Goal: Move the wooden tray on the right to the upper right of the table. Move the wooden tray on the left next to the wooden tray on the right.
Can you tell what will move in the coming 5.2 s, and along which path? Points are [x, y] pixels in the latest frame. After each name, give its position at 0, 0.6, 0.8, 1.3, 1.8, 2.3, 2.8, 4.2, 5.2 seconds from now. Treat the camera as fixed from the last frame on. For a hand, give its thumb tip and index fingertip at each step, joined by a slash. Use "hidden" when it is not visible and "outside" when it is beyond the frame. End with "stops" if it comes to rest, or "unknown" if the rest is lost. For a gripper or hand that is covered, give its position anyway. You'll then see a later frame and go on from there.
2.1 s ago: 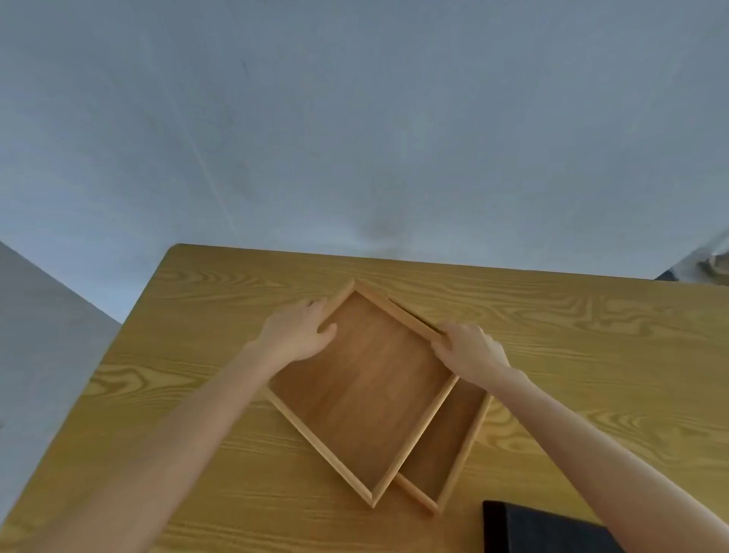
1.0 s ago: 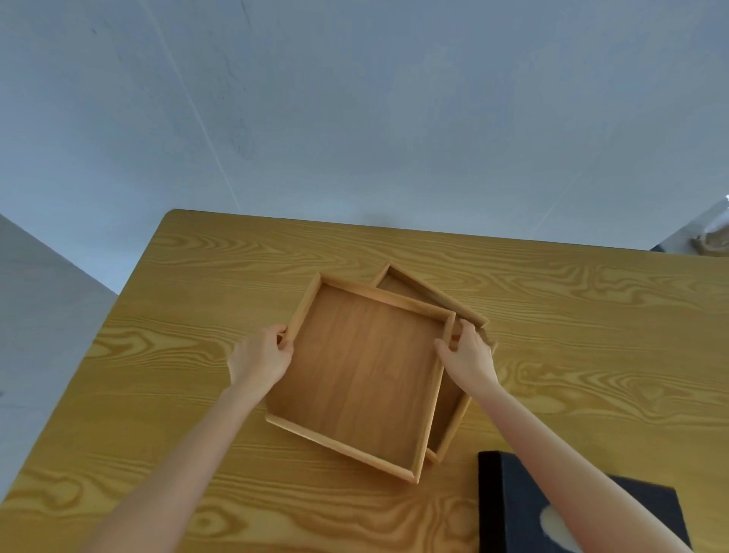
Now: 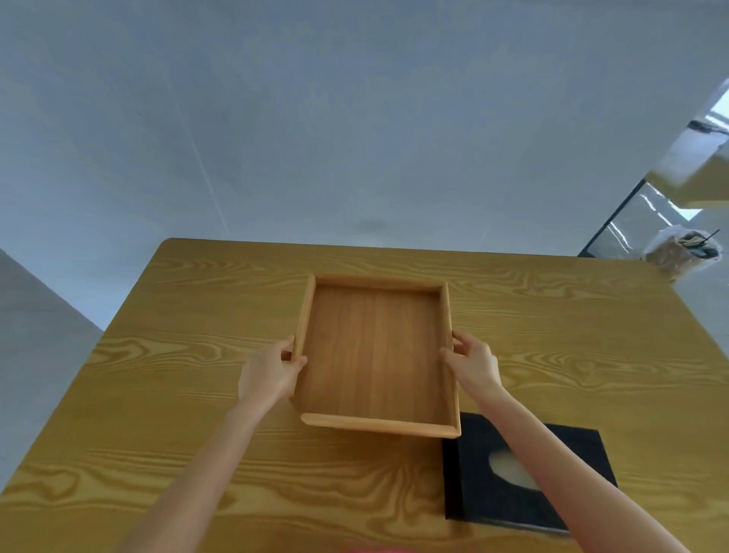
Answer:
square wooden tray: [377, 353] [482, 325] [495, 315] [504, 291] [499, 293] [455, 300] [442, 303] [441, 283] [444, 284]
square wooden tray: [402, 336] [402, 336] [402, 336] [402, 336] [402, 336] [402, 336] [402, 336] [402, 336] [326, 357]
left hand: [308, 350]/[293, 328] [430, 324]/[405, 303] [445, 311]/[422, 293] [456, 292]/[437, 276] [452, 292]/[436, 277] [408, 300]/[393, 285] [398, 303]/[384, 290] [440, 323]/[439, 305] [376, 405]/[371, 374]
right hand: [447, 346]/[456, 325] [561, 317]/[563, 298] [570, 306]/[571, 290] [567, 280]/[568, 269] [558, 281]/[559, 272] [511, 288]/[512, 277] [495, 294]/[498, 281] [472, 326]/[462, 301] [394, 365]/[373, 348]

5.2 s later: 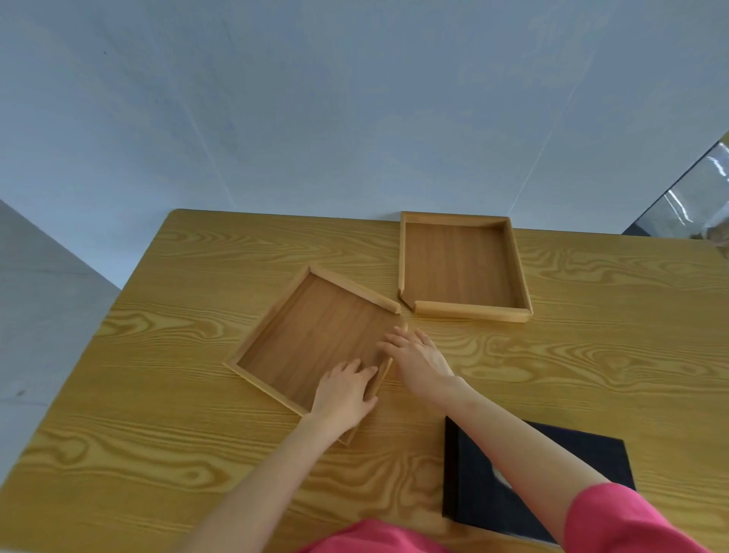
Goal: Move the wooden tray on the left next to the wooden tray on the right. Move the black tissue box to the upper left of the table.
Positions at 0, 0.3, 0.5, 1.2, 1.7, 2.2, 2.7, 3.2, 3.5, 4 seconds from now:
square wooden tray: [320, 345] [312, 344] [319, 343] [323, 325] [333, 277] [339, 257] stops
left hand: [376, 394]/[373, 360] [337, 404]/[350, 379] [305, 400]/[327, 382] [291, 376]/[304, 365] [309, 323]/[319, 313] [312, 297]/[323, 288] [311, 294]/[325, 286] [330, 307]/[329, 276] [354, 332]/[349, 292] [460, 415]/[443, 363]
right hand: [397, 353]/[376, 334] [373, 374]/[368, 374] [351, 396]/[350, 392] [343, 381]/[343, 376] [356, 321]/[351, 313] [357, 300]/[353, 291] [358, 298]/[352, 286] [358, 319]/[360, 281] [387, 344]/[393, 301] [491, 424]/[489, 371]

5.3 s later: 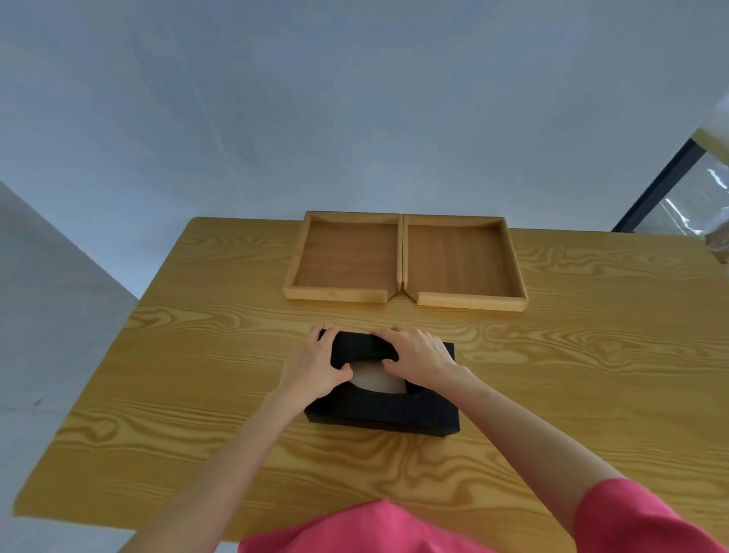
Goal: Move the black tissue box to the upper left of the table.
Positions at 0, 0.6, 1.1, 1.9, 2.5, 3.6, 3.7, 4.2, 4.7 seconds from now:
black tissue box: [382, 380] [339, 372] [341, 373] [273, 312] [222, 253] [218, 249] [217, 245] [214, 222] [214, 216]
left hand: [350, 361]/[337, 321] [302, 356]/[286, 320] [285, 370]/[280, 362] [209, 304]/[214, 306] [170, 246]/[172, 249] [196, 276]/[194, 257] [194, 270]/[192, 251] [195, 240]/[193, 223] [194, 237]/[194, 218]
right hand: [381, 354]/[370, 322] [333, 346]/[332, 314] [389, 363]/[399, 358] [320, 298]/[325, 297] [255, 248]/[266, 245] [243, 266]/[242, 237] [241, 261]/[240, 233] [238, 239]/[238, 211] [235, 236]/[236, 208]

